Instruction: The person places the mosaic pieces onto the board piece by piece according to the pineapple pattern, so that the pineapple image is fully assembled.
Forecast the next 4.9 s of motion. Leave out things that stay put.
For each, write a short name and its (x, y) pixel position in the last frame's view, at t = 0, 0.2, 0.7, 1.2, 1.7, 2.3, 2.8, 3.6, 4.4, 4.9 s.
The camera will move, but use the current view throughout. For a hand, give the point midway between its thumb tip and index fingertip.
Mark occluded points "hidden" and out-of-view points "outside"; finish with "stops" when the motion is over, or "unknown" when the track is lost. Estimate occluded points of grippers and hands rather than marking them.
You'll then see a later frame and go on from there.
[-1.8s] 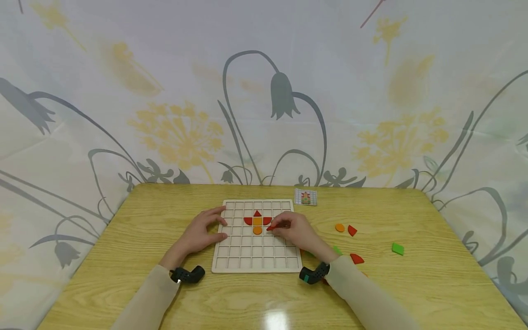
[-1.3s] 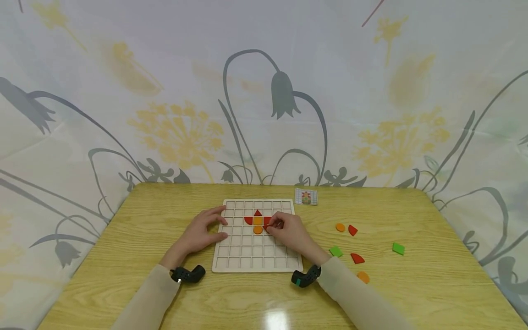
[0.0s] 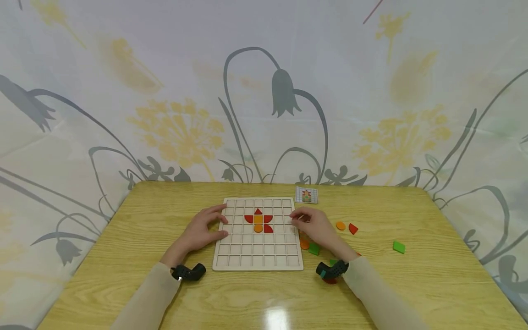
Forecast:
red quarter-circle mosaic piece: (353, 228) (353, 228) (353, 228) (352, 228) (355, 227) (351, 216) (294, 224) (247, 226) stops
right hand: (294, 219) (314, 216) (357, 222) (351, 225) (352, 227) (348, 215) (296, 222) (252, 223) stops

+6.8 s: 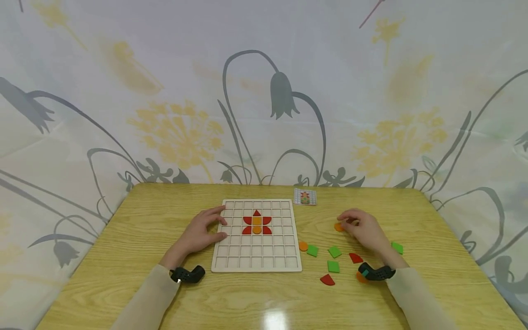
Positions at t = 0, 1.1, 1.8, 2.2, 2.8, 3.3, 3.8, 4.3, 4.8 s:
green square mosaic piece: (335, 252) (335, 252) (336, 252) (335, 248) (309, 236) (269, 237) (258, 239) stops
right hand: (340, 222) (339, 249) (337, 251) (337, 248) (308, 237) (271, 238) (262, 241) stops

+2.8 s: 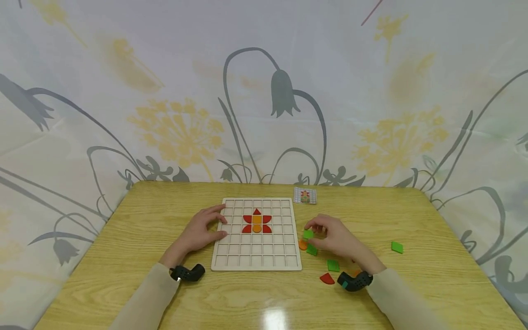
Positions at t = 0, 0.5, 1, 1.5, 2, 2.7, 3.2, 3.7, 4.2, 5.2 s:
green square mosaic piece: (309, 235) (269, 235) (258, 237) stops
right hand: (308, 235) (271, 237) (262, 240) (261, 241) (261, 240) (262, 239) (278, 224) (329, 220) (340, 224) (332, 225)

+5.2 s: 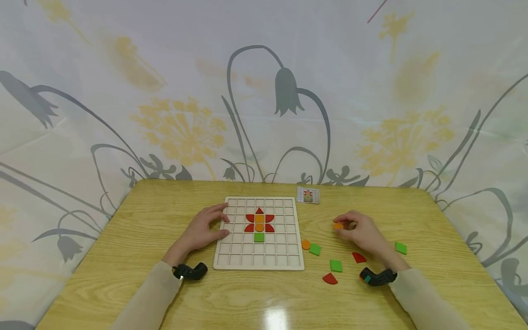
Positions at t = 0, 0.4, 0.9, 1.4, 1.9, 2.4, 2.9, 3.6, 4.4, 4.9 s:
orange round mosaic piece: (338, 225) (315, 228) (283, 237) (270, 238) stops
right hand: (335, 225) (312, 229) (282, 238) (271, 238) (271, 239) (271, 239) (273, 236) (315, 231) (308, 243) (308, 244)

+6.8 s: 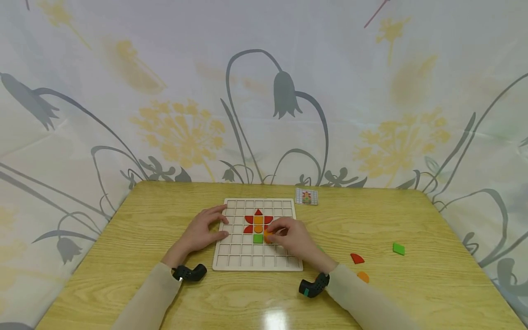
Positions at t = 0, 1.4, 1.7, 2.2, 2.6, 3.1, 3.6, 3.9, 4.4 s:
orange round mosaic piece: (268, 235) (247, 238) stops
right hand: (269, 234) (251, 238) (258, 232) (302, 228) (344, 245) (361, 269) (361, 274) (361, 275) (363, 267)

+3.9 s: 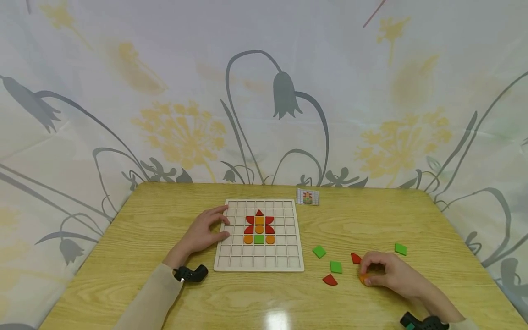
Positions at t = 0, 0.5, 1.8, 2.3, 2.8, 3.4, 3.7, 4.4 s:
orange round mosaic piece: (365, 279) (367, 272) (294, 245) (263, 247) (260, 249) stops
right hand: (363, 276) (364, 267) (296, 244) (265, 245) (261, 251) (261, 251) (261, 252) (269, 241)

